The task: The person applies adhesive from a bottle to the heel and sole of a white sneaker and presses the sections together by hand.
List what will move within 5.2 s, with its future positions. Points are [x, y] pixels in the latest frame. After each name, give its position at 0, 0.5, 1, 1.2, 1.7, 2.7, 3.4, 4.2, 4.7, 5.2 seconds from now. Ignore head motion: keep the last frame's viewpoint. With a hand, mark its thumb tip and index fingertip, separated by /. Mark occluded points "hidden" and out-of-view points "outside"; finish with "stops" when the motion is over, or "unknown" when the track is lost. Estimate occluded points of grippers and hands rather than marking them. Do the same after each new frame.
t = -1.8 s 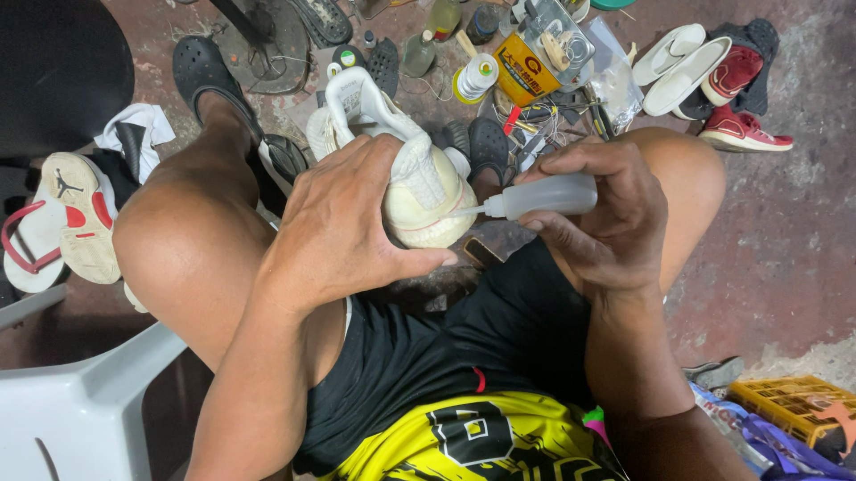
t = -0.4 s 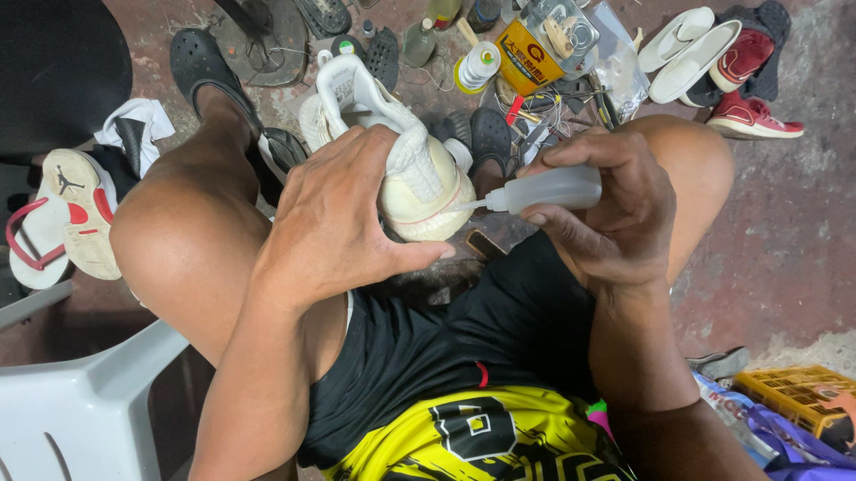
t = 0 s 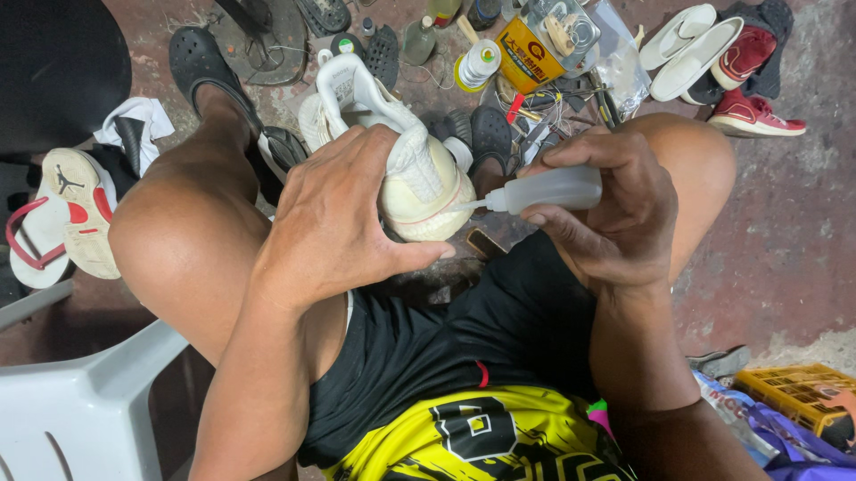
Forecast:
white knit sneaker: [391, 147] [393, 147] [391, 147] [390, 148] [391, 148] [391, 149] [400, 142] [413, 181] stops
translucent glue bottle with nozzle: [548, 190] [555, 195] [548, 194] [547, 195] [545, 205] [569, 197] [505, 162] [515, 162] stops
left hand: [440, 250]/[404, 149] [440, 250]/[400, 145] [440, 250]/[402, 147] [439, 249]/[400, 147] [438, 247]/[401, 143] [435, 249]/[401, 143] [453, 212]/[410, 130] [440, 209]/[442, 187] [442, 213]/[442, 193] [445, 218]/[444, 198]
right hand: [527, 210]/[564, 165] [535, 212]/[571, 168] [526, 216]/[565, 171] [525, 217]/[563, 173] [518, 223]/[558, 173] [539, 214]/[583, 167] [483, 181]/[501, 145] [477, 198]/[488, 154] [478, 201]/[484, 161] [483, 205]/[488, 165]

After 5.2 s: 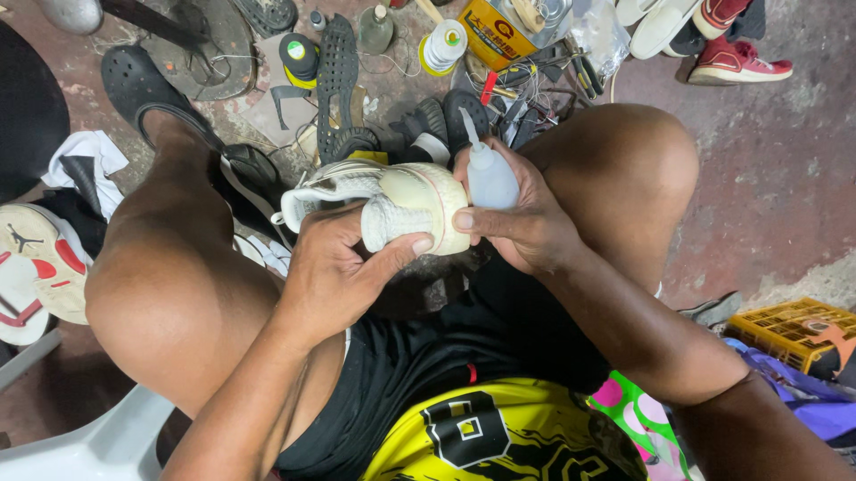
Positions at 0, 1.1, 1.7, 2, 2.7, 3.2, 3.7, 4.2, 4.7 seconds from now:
white knit sneaker: [388, 204] [386, 209] [388, 210] [390, 197] [360, 160] [346, 145] [347, 102] [364, 75] [349, 63]
translucent glue bottle with nozzle: [490, 178] [486, 179] [486, 170] [496, 161] [491, 167] [490, 184] [476, 170] [496, 177] [489, 198]
left hand: [423, 243]/[419, 220] [443, 272]/[432, 230] [443, 275]/[435, 225] [444, 262]/[424, 203] [443, 248]/[379, 179] [422, 248]/[380, 186] [433, 255]/[389, 203] [454, 269]/[398, 224] [378, 192]/[369, 162]
right hand: [461, 223]/[462, 176] [456, 227]/[460, 178] [456, 217]/[458, 174] [461, 210]/[464, 161] [459, 209]/[459, 185] [448, 226]/[459, 195] [479, 194]/[427, 149] [474, 205]/[435, 148] [436, 233]/[462, 216]

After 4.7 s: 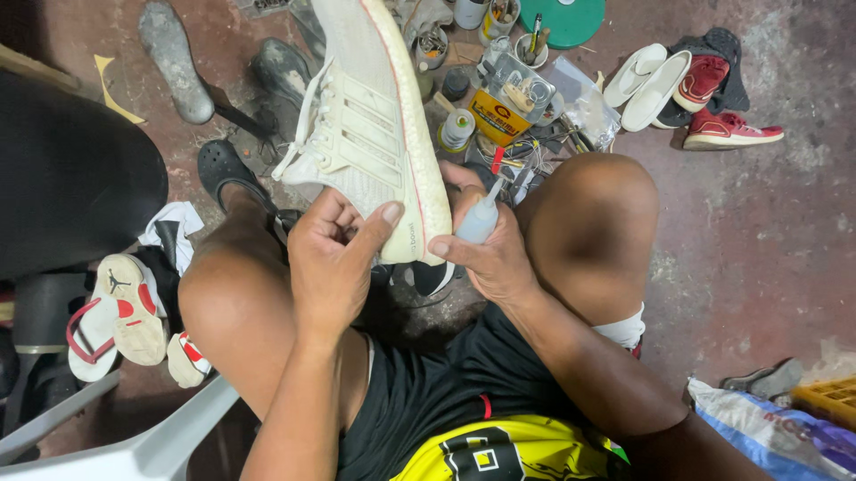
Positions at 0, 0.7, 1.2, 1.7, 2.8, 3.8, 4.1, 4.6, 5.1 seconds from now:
white knit sneaker: [374, 127] [378, 150] [377, 154] [389, 156] [417, 167] [504, 120] [496, 120] [436, 133] [361, 140]
translucent glue bottle with nozzle: [479, 219] [467, 197] [467, 199] [469, 201] [493, 185] [584, 124] [573, 121] [515, 134] [440, 131]
left hand: [393, 213]/[388, 194] [392, 222]/[381, 187] [389, 223]/[378, 188] [392, 227]/[381, 197] [396, 233]/[401, 226] [109, 315]/[122, 283] [114, 358]/[113, 317] [34, 441]/[22, 387] outside/[18, 463]
right hand: [437, 245]/[460, 236] [436, 213]/[448, 213] [434, 213]/[433, 204] [435, 212]/[445, 213] [459, 200]/[451, 159] [543, 147]/[530, 65] [537, 138]/[521, 70] [482, 151]/[442, 86] [407, 160]/[374, 85]

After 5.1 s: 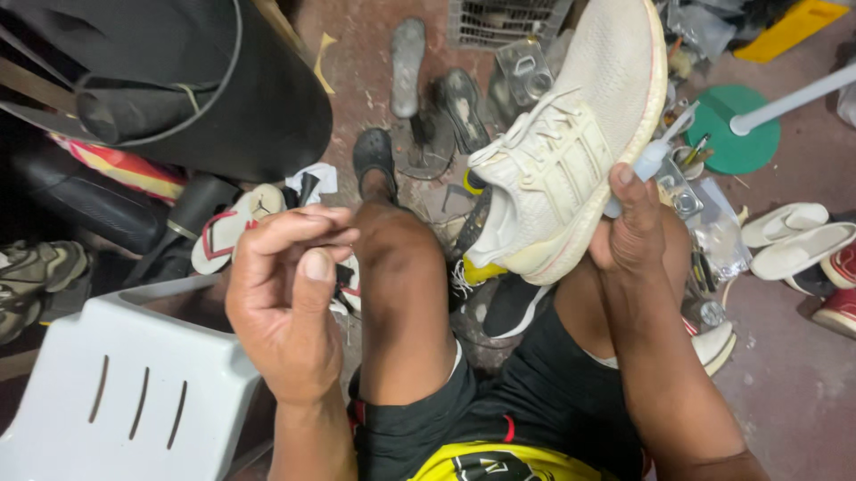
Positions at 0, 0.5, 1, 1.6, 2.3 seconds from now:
white knit sneaker: [575, 147] [609, 180] [546, 168] [469, 172] [534, 215]
translucent glue bottle with nozzle: [646, 163] [684, 197] [693, 217] [780, 234] [797, 241]
left hand: [319, 252]/[320, 228] [509, 221]/[511, 228] [519, 221]/[524, 195] [442, 197]/[451, 171] [535, 255]/[531, 224]
right hand: [618, 170]/[600, 114] [657, 206]/[638, 157] [662, 213]/[653, 187] [837, 236]/[752, 232] [811, 240]/[775, 220]

